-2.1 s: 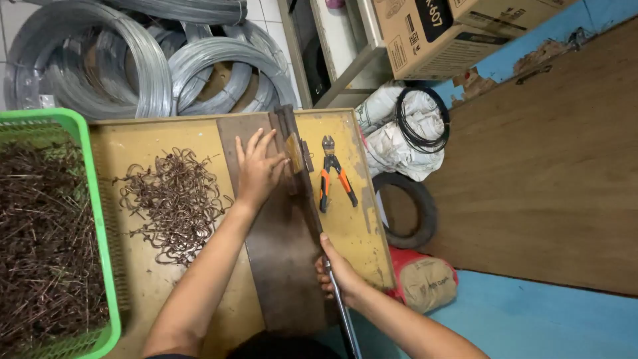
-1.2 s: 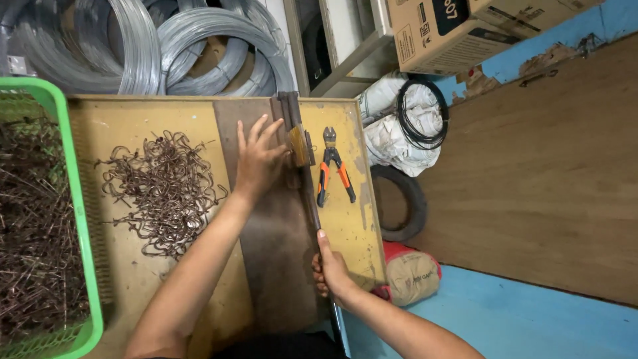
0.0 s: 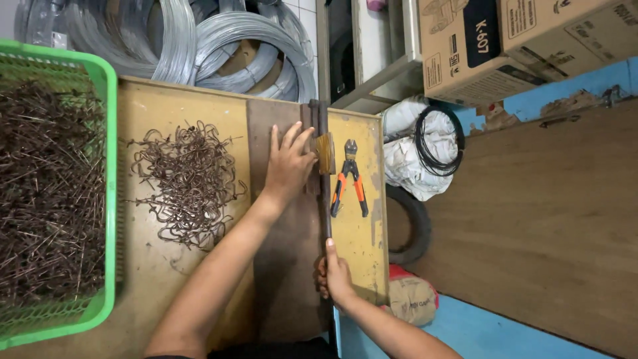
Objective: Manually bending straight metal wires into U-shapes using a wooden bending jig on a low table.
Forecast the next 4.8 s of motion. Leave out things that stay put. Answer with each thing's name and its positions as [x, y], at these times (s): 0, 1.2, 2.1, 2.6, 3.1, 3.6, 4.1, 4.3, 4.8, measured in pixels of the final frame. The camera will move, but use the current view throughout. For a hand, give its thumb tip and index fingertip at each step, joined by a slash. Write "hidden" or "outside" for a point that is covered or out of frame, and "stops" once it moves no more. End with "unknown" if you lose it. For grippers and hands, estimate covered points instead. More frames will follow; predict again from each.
long metal bending lever: [328, 229] [328, 230] [329, 238] [333, 239] [344, 235] [349, 233] stops
thin copper-coloured wire pieces: [317, 156] [318, 158] [316, 162] [315, 163] [313, 165] [313, 171] stops
left hand: [317, 160]/[312, 162] [317, 159]/[313, 167] [312, 165]/[310, 162] [310, 164]/[311, 161] [310, 167]/[310, 164] [309, 173]/[310, 171] [310, 176]/[310, 175] [309, 174]/[308, 173] [303, 175]/[303, 173]
right hand: [332, 239]/[325, 273] [332, 240]/[325, 273] [324, 249]/[335, 245] [327, 252]/[338, 250] [340, 250]/[351, 250] [345, 247]/[356, 247] stops

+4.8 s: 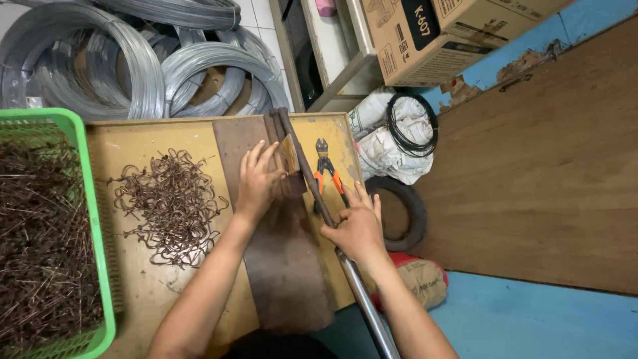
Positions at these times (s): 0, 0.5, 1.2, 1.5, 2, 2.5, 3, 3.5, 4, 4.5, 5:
long metal bending lever: [327, 218] [327, 220] [312, 229] [311, 227] [308, 232] stops
thin copper-coloured wire pieces: [288, 175] [291, 181] [260, 201] [252, 206] [257, 270] [179, 280] [147, 276] hidden hidden hidden hidden
left hand: [279, 177]/[278, 175] [285, 187]/[284, 184] [253, 210]/[250, 207] [246, 217]/[243, 212] [250, 274]/[252, 268] [170, 288]/[160, 276] [153, 308]/[146, 284] [174, 294]/[160, 268] [24, 322]/[22, 310] [43, 312]/[38, 301] [42, 317]/[13, 304]
right hand: [326, 231]/[333, 231] [324, 234]/[332, 232] [306, 242]/[316, 239] [306, 241]/[316, 237] [264, 270]/[262, 255] [190, 283]/[184, 277] [151, 281]/[152, 276] [167, 264]/[168, 261] [71, 276]/[75, 272] [80, 285]/[86, 274] [60, 282]/[59, 277]

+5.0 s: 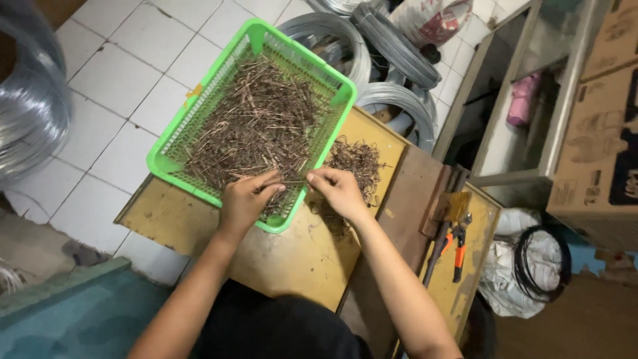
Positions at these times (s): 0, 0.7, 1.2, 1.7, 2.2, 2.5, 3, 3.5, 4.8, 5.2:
long metal bending lever: [428, 274] [428, 274] [434, 271] [429, 274] [457, 273] [458, 273] [457, 274] [453, 274] stops
thin copper-coloured wire pieces: [294, 182] [384, 220] [417, 231] [431, 214] [439, 211] [435, 214] [442, 221] [432, 208] [441, 217] [446, 213]
left hand: [282, 188]/[280, 170] [373, 220]/[376, 213] [407, 227]/[406, 223] [419, 209]/[422, 206] [427, 206]/[430, 204] [424, 210]/[425, 208] [432, 216]/[432, 214] [420, 203]/[422, 202] [433, 213]/[433, 211] [440, 211]/[442, 209]
right hand: [308, 177]/[306, 174] [397, 221]/[390, 225] [438, 264]/[448, 262] [425, 279]/[431, 282] [452, 280]/[460, 288] [453, 280]/[460, 287] [454, 280]/[458, 287] [450, 279]/[457, 289] stops

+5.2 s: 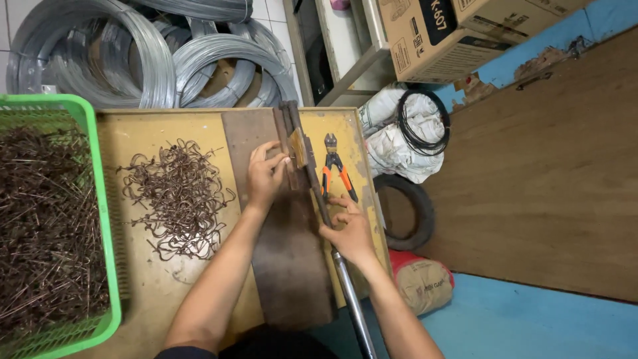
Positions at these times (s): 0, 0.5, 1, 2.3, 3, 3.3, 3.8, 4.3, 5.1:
right hand: [322, 230]/[333, 233] [316, 232]/[330, 234] [312, 227]/[323, 236] [311, 224]/[321, 234] [325, 208]/[316, 248] [324, 209]/[321, 246] [324, 212]/[319, 247] [321, 213]/[315, 246] [320, 217]/[316, 247]

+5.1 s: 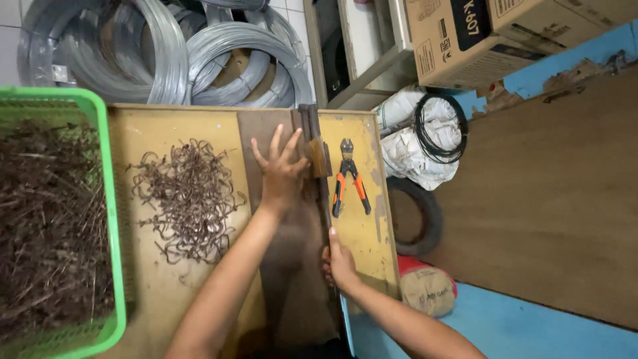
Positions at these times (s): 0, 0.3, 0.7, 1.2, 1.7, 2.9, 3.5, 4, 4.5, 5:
long metal bending lever: [328, 226] [329, 229] [329, 230] [331, 229] [330, 229] [333, 242] [347, 245] stops
thin copper-coloured wire pieces: [311, 165] [311, 163] [312, 163] [313, 161] [311, 163] [310, 166] [310, 166] [308, 171] [308, 175] [311, 179]
left hand: [307, 166]/[305, 165] [308, 164]/[307, 166] [309, 166]/[307, 167] [310, 164]/[308, 163] [310, 165]/[307, 166] [307, 169]/[306, 167] [307, 168]/[305, 166] [305, 172]/[304, 171] [305, 178]/[306, 175] [305, 183]/[305, 179]
right hand: [332, 230]/[325, 260] [332, 227]/[324, 258] [332, 226]/[325, 259] [334, 226]/[326, 260] [333, 228]/[326, 261] [326, 252]/[339, 254] [338, 256]/[353, 258] stops

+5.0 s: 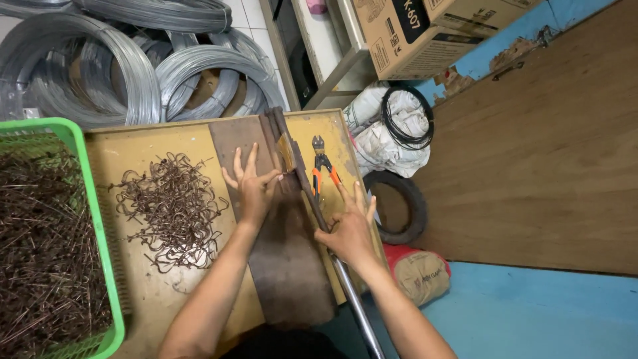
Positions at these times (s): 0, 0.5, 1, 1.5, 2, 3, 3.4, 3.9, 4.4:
long metal bending lever: [323, 223] [323, 222] [321, 223] [313, 227] [307, 227] stops
thin copper-coloured wire pieces: [286, 174] [286, 174] [283, 185] [269, 191] [266, 241] [183, 273] hidden hidden hidden
left hand: [281, 178]/[281, 174] [283, 177]/[282, 175] [276, 190]/[275, 188] [260, 198]/[259, 197] [260, 246]/[262, 239] [190, 299]/[183, 285] [188, 294]/[178, 273] [10, 347]/[1, 338] [16, 333]/outside
right hand: [319, 236]/[329, 235] [319, 235]/[329, 234] [318, 237]/[328, 237] [307, 239]/[319, 238] [273, 244]/[271, 222] [188, 277]/[184, 268] [185, 276]/[183, 268] [63, 301]/[58, 294] [35, 305]/[40, 297]

